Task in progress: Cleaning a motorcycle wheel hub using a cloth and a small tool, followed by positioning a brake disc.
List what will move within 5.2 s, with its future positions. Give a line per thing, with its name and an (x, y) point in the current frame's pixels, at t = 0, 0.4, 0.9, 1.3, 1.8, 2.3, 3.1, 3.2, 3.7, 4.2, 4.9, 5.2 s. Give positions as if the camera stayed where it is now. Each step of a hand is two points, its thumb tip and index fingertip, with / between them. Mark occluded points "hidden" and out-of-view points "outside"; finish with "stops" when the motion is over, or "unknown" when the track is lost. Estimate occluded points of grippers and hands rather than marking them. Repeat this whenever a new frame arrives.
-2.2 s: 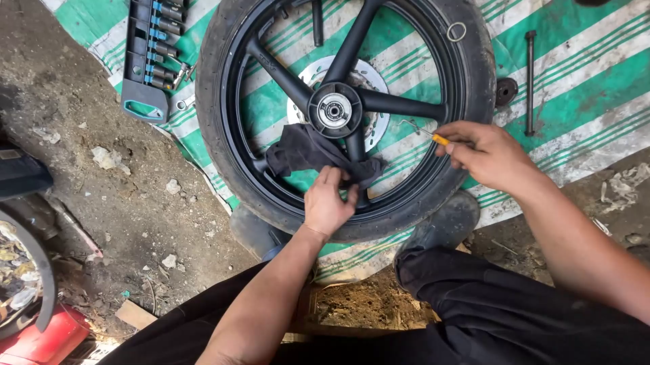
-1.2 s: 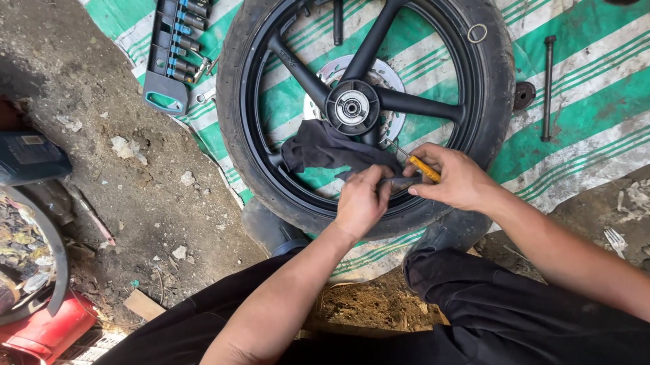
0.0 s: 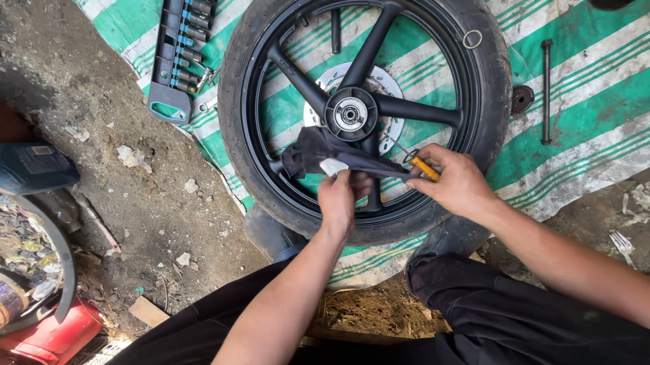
dark purple cloth with white tag: (335, 156) (349, 163) (347, 158) (347, 158) (344, 153) (372, 153) (443, 336) (435, 338) (492, 276) (487, 306) (466, 293) (492, 312)
hook pick with yellow handle: (416, 161) (417, 167) (409, 177) (416, 172) (443, 154) (477, 145) (563, 234) (569, 242) (605, 231) (585, 260) (626, 269) (610, 284)
thin metal ring washer: (410, 157) (412, 162) (406, 175) hidden hidden hidden hidden hidden (449, 266) (469, 269) (491, 293) hidden
left hand: (347, 171)/(356, 173) (361, 168)/(382, 156) (389, 176)/(394, 163) (386, 170)/(384, 164) (386, 155)/(375, 155) (381, 173)/(381, 158) (429, 288)/(445, 260) (424, 279)/(443, 249) (416, 253)/(429, 226) (434, 265)/(442, 247) (428, 270)/(442, 246) (455, 326)/(473, 280)
right hand: (414, 186)/(414, 162) (425, 176)/(417, 169) (419, 185)/(405, 181) (428, 180)/(415, 178) (430, 173)/(427, 167) (446, 172)/(455, 177) (530, 267)/(494, 242) (544, 286)/(487, 230) (543, 240)/(520, 232) (535, 285)/(521, 271) (533, 274)/(494, 256) (532, 299)/(503, 291)

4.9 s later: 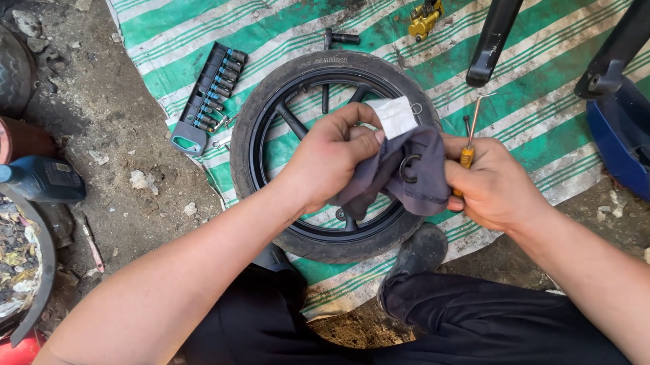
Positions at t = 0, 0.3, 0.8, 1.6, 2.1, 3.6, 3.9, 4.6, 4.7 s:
dark purple cloth with white tag: (398, 170) (410, 177) (417, 167) (414, 172) (401, 173) (406, 168) (404, 174) (398, 197) (401, 178)
hook pick with yellow handle: (468, 152) (462, 160) (463, 153) (465, 150) (475, 158) (475, 148) (462, 157) (418, 177) (431, 172)
thin metal ring washer: (410, 168) hidden hidden hidden (425, 177) (417, 157) hidden hidden hidden
left hand: (377, 140)/(384, 130) (390, 175)/(397, 145) (397, 159)/(393, 131) (399, 170)/(402, 126) (375, 149)/(382, 124) (379, 161)/(384, 124) (389, 167)/(396, 129) (398, 194)/(391, 155) (394, 178)/(386, 144)
right hand: (431, 161)/(415, 160) (432, 178)/(418, 175) (431, 166)/(429, 173) (440, 163)/(425, 166) (446, 170)/(436, 177) (441, 153)/(434, 158) (429, 167)/(425, 176) (414, 197)/(417, 187) (417, 186)/(427, 177)

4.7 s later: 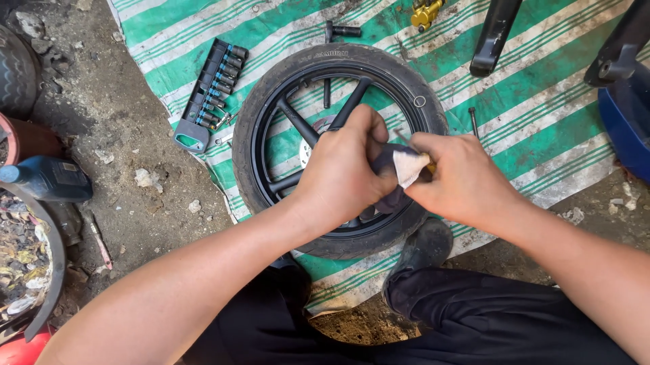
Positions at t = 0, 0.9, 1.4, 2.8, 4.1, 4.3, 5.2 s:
dark purple cloth with white tag: (396, 174) (389, 173) (395, 162) (411, 164) (399, 175) (409, 172) (362, 166)
hook pick with yellow handle: (427, 167) (415, 161) (430, 140) (460, 134) (433, 142) (456, 129) (431, 135)
thin metal ring washer: hidden hidden hidden (403, 154) (402, 161) (401, 162) (389, 151)
left hand: (388, 174)/(378, 140) (378, 175)/(376, 144) (379, 151)/(374, 131) (383, 149)/(371, 129) (374, 153)/(370, 124) (376, 161)/(381, 133) (352, 150)/(378, 116)
right hand: (413, 182)/(423, 173) (401, 177)/(402, 175) (409, 152)/(410, 152) (448, 143)/(429, 145) (420, 155)/(408, 159) (445, 140)/(421, 144) (406, 171)/(388, 121)

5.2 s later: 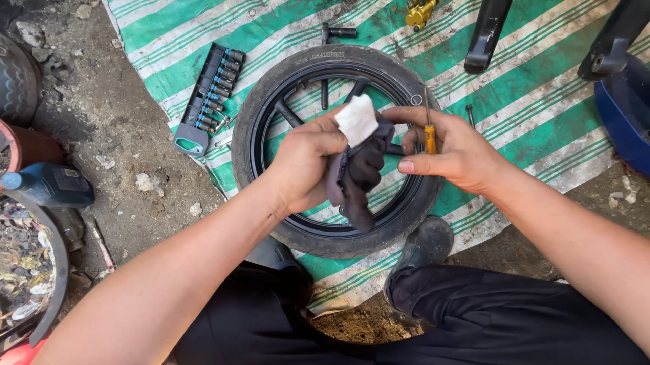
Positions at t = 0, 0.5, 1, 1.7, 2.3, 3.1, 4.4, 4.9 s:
dark purple cloth with white tag: (360, 164) (387, 166) (389, 173) (393, 178) (387, 172) (307, 149) (274, 171) (271, 170)
hook pick with yellow handle: (430, 132) (449, 126) (439, 142) (437, 143) (421, 141) (481, 136) (378, 204) (378, 205)
thin metal ring washer: (387, 149) (380, 143) hidden hidden (389, 147) (436, 145) (368, 216) (366, 216)
left hand: (349, 148)/(376, 113) (355, 141)/(361, 118) (368, 153)/(375, 121) (375, 154)/(379, 127) (358, 149)/(370, 117) (270, 91)/(286, 72) (322, 218)/(325, 205) (325, 206)/(328, 207)
right hand: (405, 169)/(386, 118) (437, 143)/(407, 136) (405, 159)/(405, 157) (408, 160)/(403, 163) (407, 159)/(389, 148) (450, 143)/(449, 148) (373, 213)/(369, 211) (371, 215)/(363, 213)

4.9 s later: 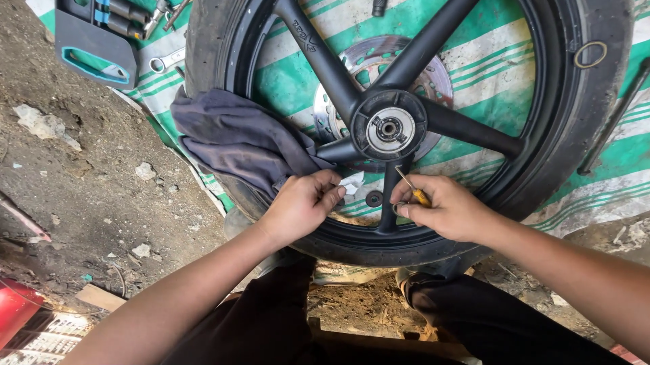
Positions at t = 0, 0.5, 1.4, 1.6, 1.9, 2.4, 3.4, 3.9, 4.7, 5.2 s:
hook pick with yellow handle: (417, 194) (409, 206) (388, 206) (392, 204) (455, 155) (435, 148) (418, 168) (430, 162) (419, 159) (429, 159)
thin metal ring washer: (399, 209) (399, 226) (363, 224) (356, 225) (347, 219) (348, 217) (342, 218) (337, 220) stops
left hand: (339, 195)/(341, 190) (338, 200)/(337, 179) (354, 224)/(353, 221) (347, 224)/(348, 222) (334, 222)/(336, 219) (335, 219)/(336, 218) (329, 223)/(333, 220) (325, 225)/(328, 223) stops
right hand: (406, 209)/(395, 205) (404, 220)/(391, 219) (375, 224)/(369, 209) (381, 219)/(373, 202) (464, 171)/(446, 139) (445, 161)/(434, 137) (430, 172)/(403, 121) (445, 148)/(408, 117) (433, 150)/(411, 121) (436, 145)/(415, 113)

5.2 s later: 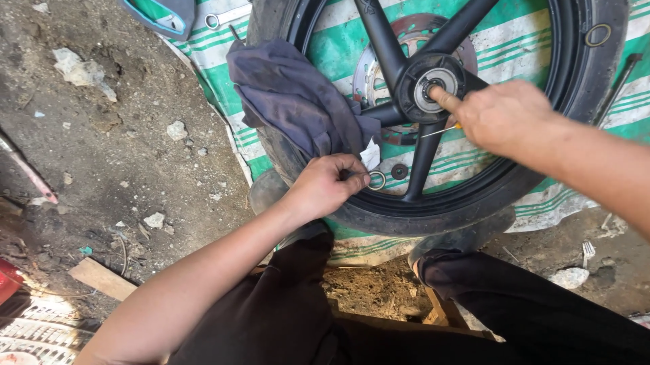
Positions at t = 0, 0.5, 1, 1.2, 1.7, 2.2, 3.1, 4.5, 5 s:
hook pick with yellow handle: (455, 127) (462, 120) (446, 119) (440, 119) (493, 108) (479, 109) (475, 116) (427, 158) (418, 159)
thin metal ring washer: (376, 180) (376, 177) (377, 173) (378, 174) (375, 172) (376, 170) (375, 169) (343, 133) (386, 163)
left hand: (363, 181)/(363, 181) (362, 179)/(365, 178) (364, 175)/(367, 174) (365, 175)/(368, 174) (363, 173)/(365, 176) (365, 172)/(365, 175) (363, 170)/(365, 175) (332, 135)/(335, 138) (375, 162)/(377, 156)
right hand: (464, 112)/(443, 86) (467, 137)/(440, 93) (450, 143)/(438, 92) (460, 125)/(435, 90) (506, 124)/(492, 98) (491, 122)/(478, 97) (489, 128)/(474, 108) (434, 169)/(420, 149) (403, 163)/(394, 157)

